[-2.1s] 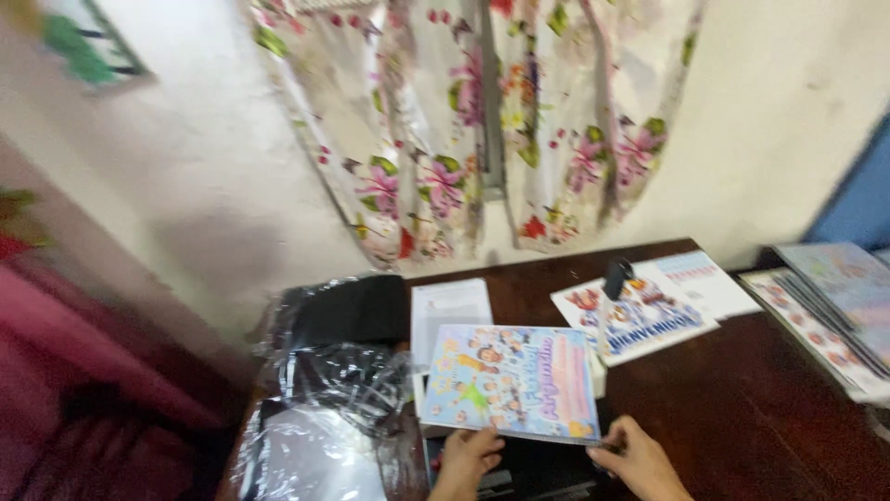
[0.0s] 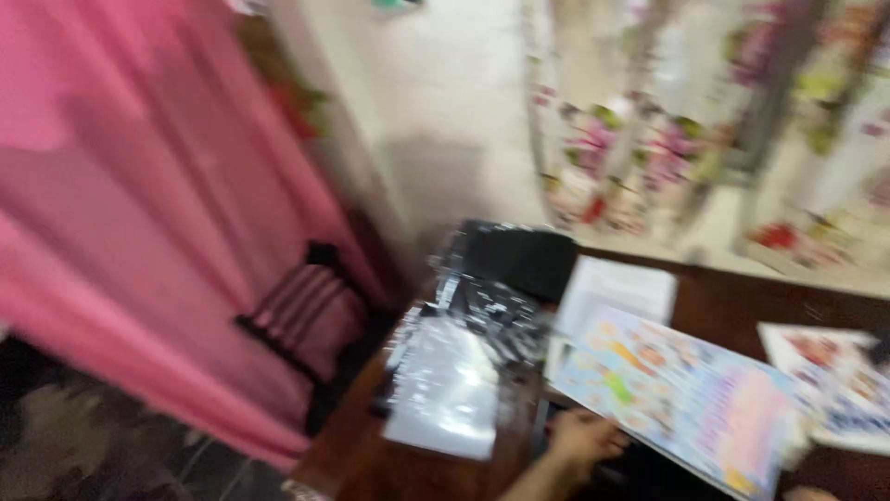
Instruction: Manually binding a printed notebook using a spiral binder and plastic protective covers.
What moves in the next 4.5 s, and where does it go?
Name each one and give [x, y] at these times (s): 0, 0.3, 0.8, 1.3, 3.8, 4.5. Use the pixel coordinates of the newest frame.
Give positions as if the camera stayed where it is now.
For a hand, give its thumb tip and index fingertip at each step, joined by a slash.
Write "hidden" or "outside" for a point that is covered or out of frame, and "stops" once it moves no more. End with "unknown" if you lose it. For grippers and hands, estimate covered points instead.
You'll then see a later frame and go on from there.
spiral-bound Futbol Argentino notebook: [670, 397] [645, 404] [631, 393] [654, 403] [621, 397] [634, 396]
left hand: [614, 417]/[615, 418] [592, 423]/[592, 427] [565, 416]/[563, 427] [592, 414]/[591, 425] [542, 410]/[554, 412] [566, 416]/[563, 426]
right hand: [745, 489]/[757, 487] outside [725, 493]/outside outside outside [731, 500]/outside

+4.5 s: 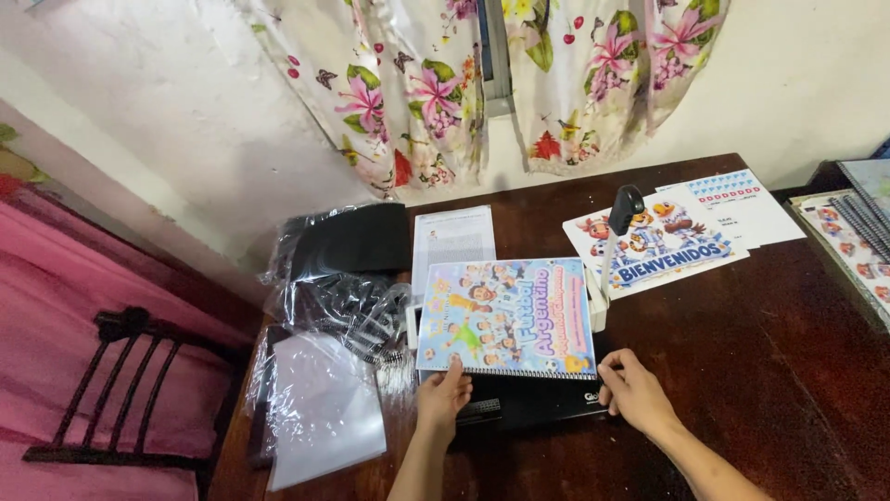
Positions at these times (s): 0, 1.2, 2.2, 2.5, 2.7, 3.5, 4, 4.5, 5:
right hand: [598, 370]/[602, 373] [597, 384]/[606, 377] [601, 377]/[603, 376] [599, 371]/[601, 358] [603, 350]/[602, 351] [605, 357]/[613, 349] [600, 360]/[610, 344] [603, 353]/[611, 341] [601, 364]/[615, 339]

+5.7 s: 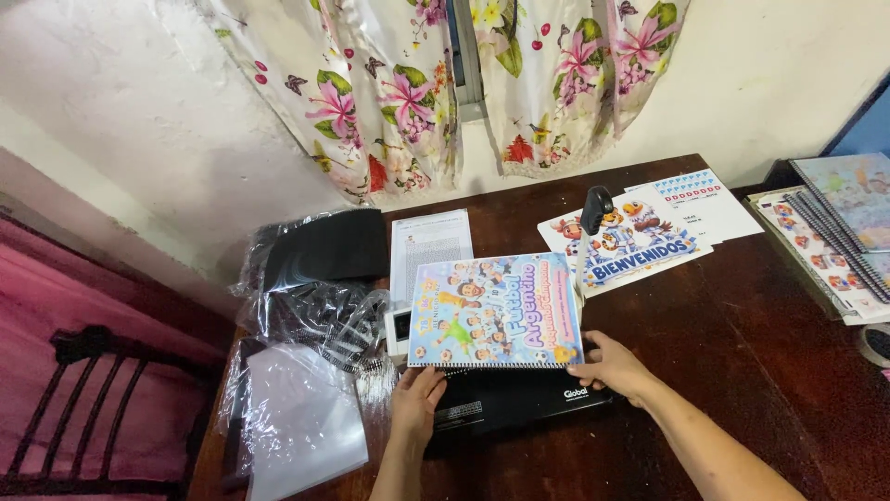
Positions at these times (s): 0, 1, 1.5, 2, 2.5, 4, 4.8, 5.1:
spiral-bound Futbol Argentino notebook: [494, 312] [494, 316] [495, 314] [492, 316] [494, 316] [490, 326] [489, 370] [531, 473]
left hand: [427, 366]/[428, 363] [426, 370]/[430, 370] [423, 371]/[426, 371] [422, 367]/[427, 375] [421, 369]/[426, 370] [421, 372]/[422, 370] [457, 385]/[457, 374] [488, 430]/[488, 406]
right hand: [570, 364]/[583, 338] [569, 365]/[579, 345] [573, 365]/[580, 338] [572, 354]/[580, 343] [574, 368]/[587, 344] [573, 387]/[577, 366] [547, 398]/[556, 351] [518, 439]/[517, 419]

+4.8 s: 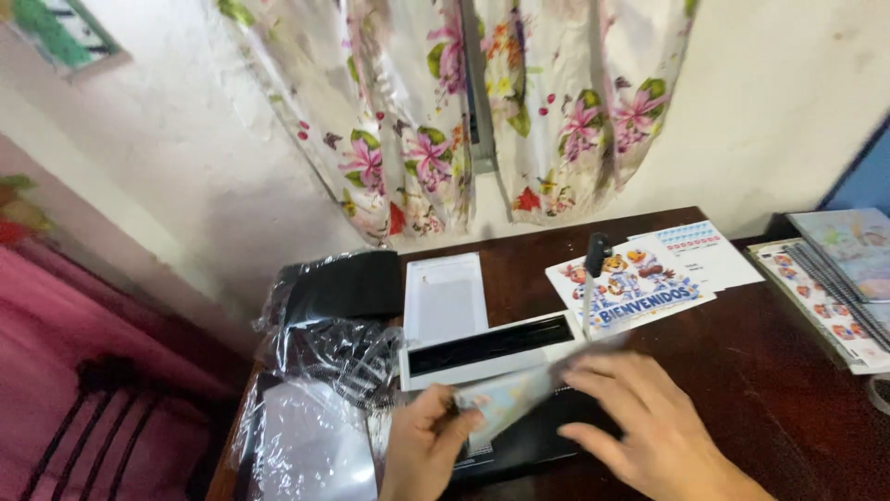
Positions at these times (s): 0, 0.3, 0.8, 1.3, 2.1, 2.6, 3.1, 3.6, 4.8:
spiral-bound Futbol Argentino notebook: [508, 401] outside outside outside outside outside outside outside outside
left hand: [475, 417]/[475, 406] [507, 460]/[507, 437] outside/[531, 473] outside/[534, 474] outside/[516, 490] outside/[510, 497] outside/[501, 489] outside/[494, 475] [541, 493]/[530, 452]
right hand: [563, 428]/[572, 383] [537, 468]/[536, 449] outside outside outside/[532, 495] outside/[529, 497] outside outside outside/[553, 443]

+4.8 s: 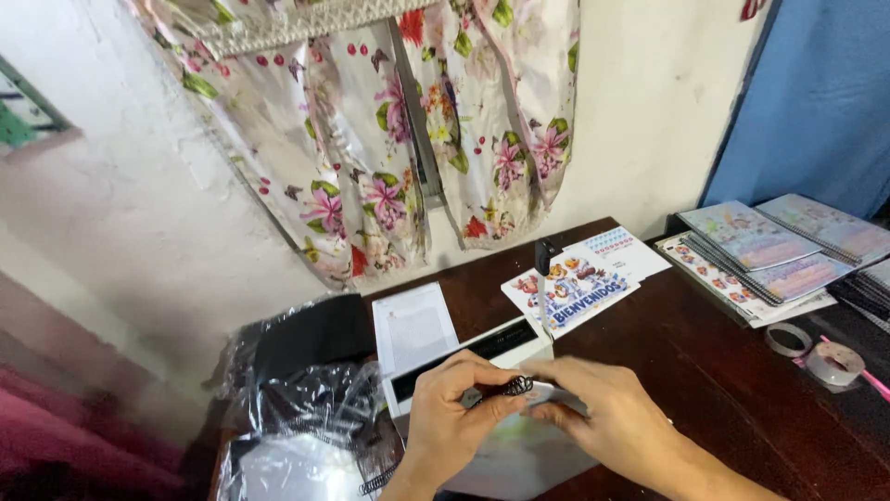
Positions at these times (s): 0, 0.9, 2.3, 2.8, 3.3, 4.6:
spiral-bound Futbol Argentino notebook: [517, 454] [498, 327] hidden [480, 361] [476, 353] [470, 364]
gold-handled scissors: hidden hidden outside outside hidden [490, 469]
left hand: [522, 402]/[509, 376] [447, 352]/[450, 342] unknown
right hand: [536, 414]/[524, 359] [577, 400]/[570, 357] outside outside unknown

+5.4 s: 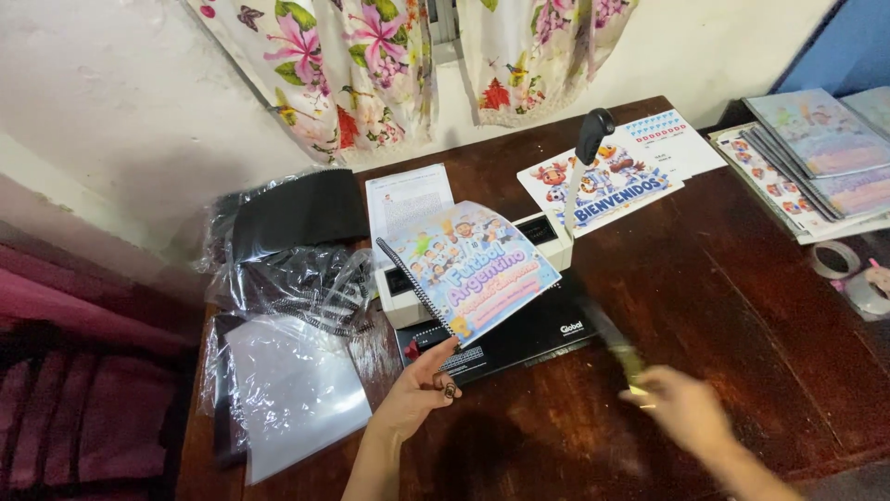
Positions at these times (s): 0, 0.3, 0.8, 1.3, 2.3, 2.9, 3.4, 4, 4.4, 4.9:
spiral-bound Futbol Argentino notebook: [469, 271] [474, 271] [455, 277] [639, 302] [533, 440] [504, 467] [514, 473] [507, 458] [515, 442] [511, 447]
gold-handled scissors: [624, 358] [727, 332] [736, 366] stops
small black spiral coil offcut: [446, 385] [450, 392] [445, 417] hidden hidden hidden hidden hidden hidden hidden
left hand: [449, 398]/[456, 339] [452, 403]/[459, 342] [438, 428]/[447, 355] [384, 340]/[385, 324] [505, 365]/[502, 339] [500, 400]/[496, 362] [507, 409]/[499, 370] [501, 386]/[496, 350] [515, 376]/[509, 345] [509, 380]/[505, 350]
right hand: [626, 399]/[637, 387] [730, 362]/[741, 361] [504, 317]/[482, 298] [737, 301]/[739, 288] [568, 397]/[564, 345] [524, 397]/[537, 368] [528, 396]/[544, 377] [535, 411]/[566, 364] [541, 385]/[555, 359] [532, 391]/[544, 372]

